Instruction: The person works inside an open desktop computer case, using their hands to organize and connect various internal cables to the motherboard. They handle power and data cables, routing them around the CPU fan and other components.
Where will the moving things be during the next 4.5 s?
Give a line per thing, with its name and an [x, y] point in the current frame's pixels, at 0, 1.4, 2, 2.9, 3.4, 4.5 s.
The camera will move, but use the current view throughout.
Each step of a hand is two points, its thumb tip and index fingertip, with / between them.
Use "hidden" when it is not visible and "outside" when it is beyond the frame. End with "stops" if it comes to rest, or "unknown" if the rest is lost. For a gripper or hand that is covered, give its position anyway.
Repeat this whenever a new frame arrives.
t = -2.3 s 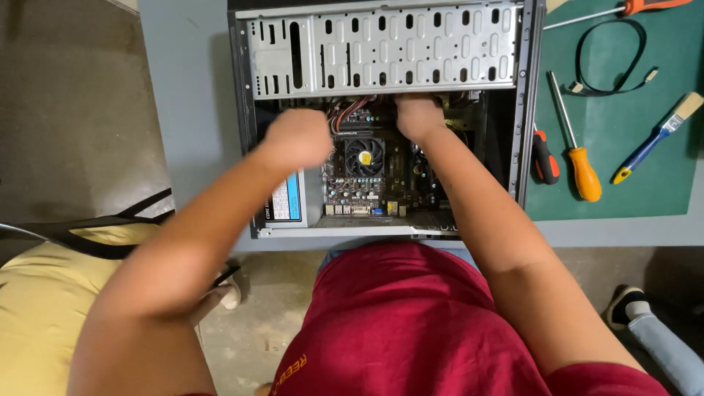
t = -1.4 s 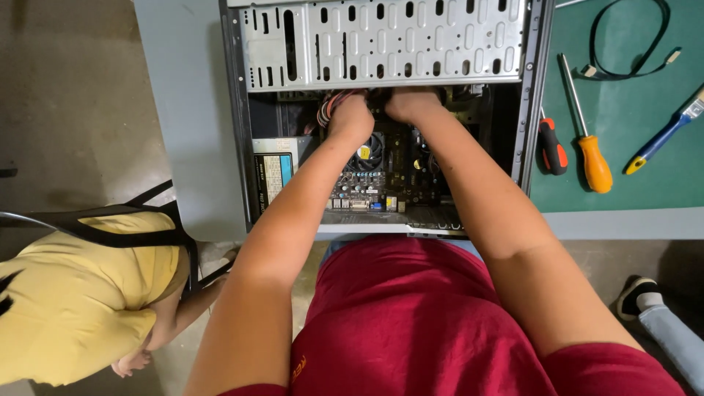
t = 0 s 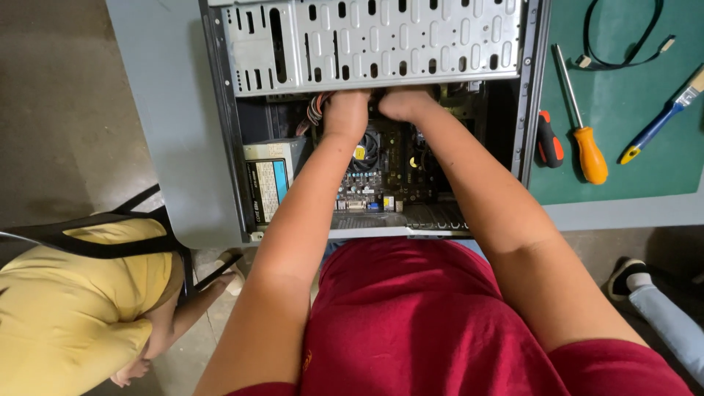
thick multicolored power cable bundle: [316, 108] [327, 100] [329, 97] [328, 105] [348, 92] hidden
drive power wires with black connectors: hidden [426, 134] [428, 130] [430, 112] [423, 114] [373, 101]
left hand: [376, 98]/[366, 100] [385, 95]/[367, 77] [390, 97]/[361, 86] [384, 125]/[368, 100] [352, 88]/[343, 104] [324, 128]/[314, 127]
right hand: [382, 102]/[390, 104] [439, 103]/[437, 103] [445, 107]/[436, 101] [434, 123]/[441, 120] [434, 134]/[428, 124] [384, 128]/[372, 109]

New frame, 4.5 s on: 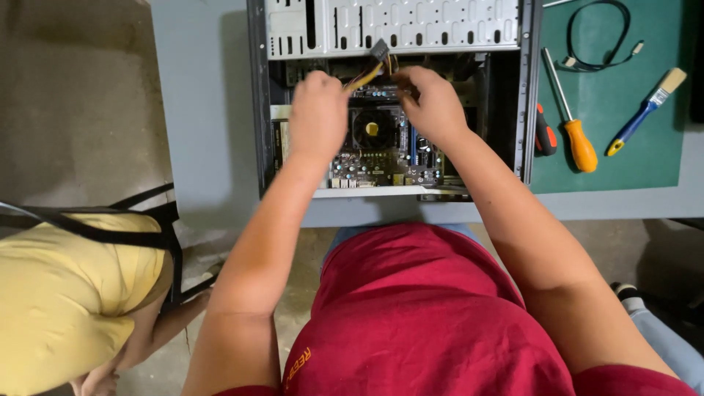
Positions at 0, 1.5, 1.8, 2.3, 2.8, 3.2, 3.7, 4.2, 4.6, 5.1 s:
yellow and black CPU power cable: [363, 78] [347, 89] [366, 91] [375, 77] [360, 81] [351, 122] [328, 111] [328, 136] [330, 133] [332, 102]
drive power wires with black connectors: [394, 70] [413, 71] stops
left hand: [348, 92]/[338, 93] [330, 72]/[340, 71] [347, 77]/[355, 71] [371, 114]/[357, 99] [353, 85]/[361, 84] [348, 90]/[344, 86] [335, 137]/[333, 130] [308, 127]/[315, 135] [318, 126]/[312, 128] [339, 171]/[337, 157]
right hand: [403, 94]/[393, 77] [415, 115]/[421, 121] [372, 109]/[383, 124] [368, 86]/[380, 92] [367, 93]/[370, 100] [356, 155]/[360, 147] [332, 169]/[330, 161] [345, 165]/[336, 143] [340, 178]/[341, 154] [351, 148]/[355, 147]

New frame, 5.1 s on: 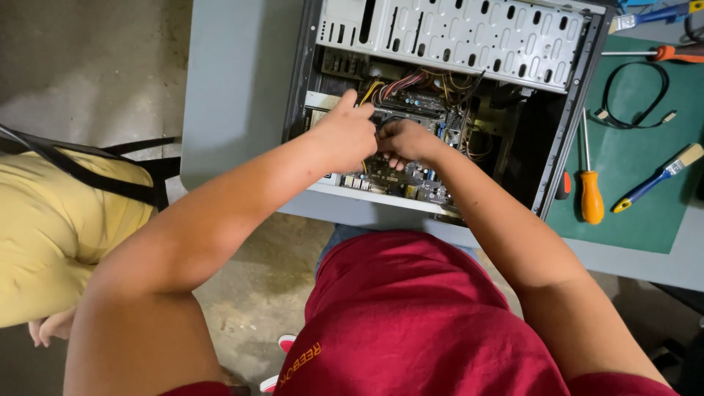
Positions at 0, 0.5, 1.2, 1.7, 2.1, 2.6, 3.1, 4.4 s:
yellow and black CPU power cable: [367, 97] [366, 96] [381, 93] [377, 92] [376, 92] [374, 94] stops
left hand: [360, 167]/[361, 153] [369, 163]/[365, 163] [364, 138]/[361, 144] [365, 138]/[360, 143] [365, 139]/[360, 144] [366, 143]/[361, 147] stops

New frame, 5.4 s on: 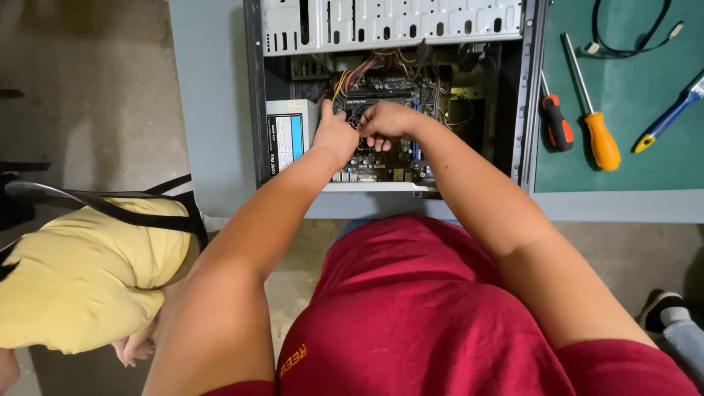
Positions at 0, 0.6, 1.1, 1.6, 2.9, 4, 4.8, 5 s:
left hand: [341, 142]/[341, 150] [340, 142]/[340, 150] [335, 143]/[336, 147] [335, 145]/[336, 150] [336, 129]/[341, 129] [394, 143]/[396, 112] [362, 126]/[352, 121] [360, 129]/[353, 130]
right hand: [357, 134]/[359, 132] [358, 133]/[360, 132] [358, 132]/[360, 133] [357, 133]/[359, 134] [383, 155]/[375, 145] [440, 141]/[439, 135] [410, 131]/[408, 134] [404, 129]/[405, 130]

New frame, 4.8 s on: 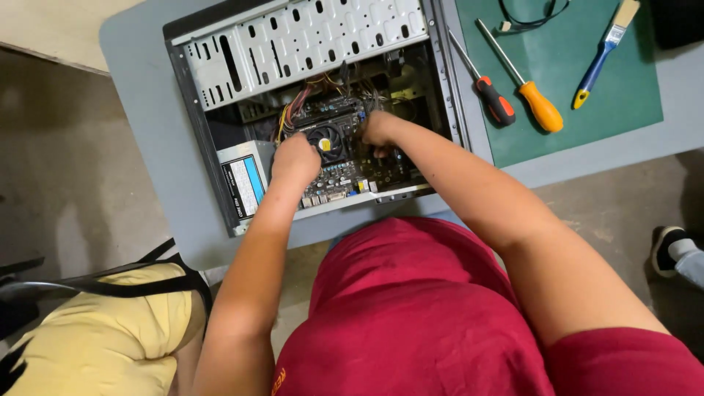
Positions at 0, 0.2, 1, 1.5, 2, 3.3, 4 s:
left hand: [314, 151]/[305, 148] [312, 154]/[308, 157] [313, 151]/[314, 155] [343, 154]/[308, 144] [348, 161]/[326, 124] [346, 161]/[323, 124] [328, 147]/[303, 132]
right hand: [365, 143]/[364, 146] [356, 143]/[360, 143] [343, 137]/[358, 138] [349, 165]/[354, 142] [358, 162]/[364, 140] [352, 148]/[366, 136] [354, 137]/[359, 143]

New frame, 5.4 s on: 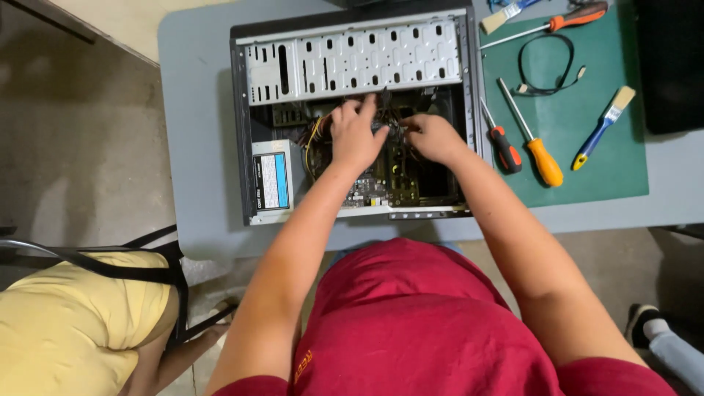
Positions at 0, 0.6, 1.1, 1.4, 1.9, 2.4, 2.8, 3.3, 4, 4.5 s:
thick multicolored power cable bundle: [327, 119] [327, 119] [327, 119] [327, 119] hidden hidden hidden [353, 106] stops
drive power wires with black connectors: [392, 119] [382, 122] [379, 132] [382, 131] [380, 132] [379, 137] [385, 128] stops
left hand: [385, 129]/[371, 98] [377, 152]/[388, 135] [380, 150]/[381, 130] [358, 135]/[374, 121] [362, 136]/[360, 132] [366, 134]/[365, 139] [364, 136]/[366, 129] [345, 108]/[348, 118] [351, 131]/[349, 137] [367, 145]/[369, 127]
right hand: [407, 132]/[402, 123] [394, 137]/[394, 123] [385, 154]/[388, 135] [389, 151]/[395, 138] [397, 151]/[397, 136] [388, 161]/[392, 147] [405, 132]/[406, 133] [406, 151]/[416, 138] [410, 158]/[414, 139] [410, 155]/[409, 133]

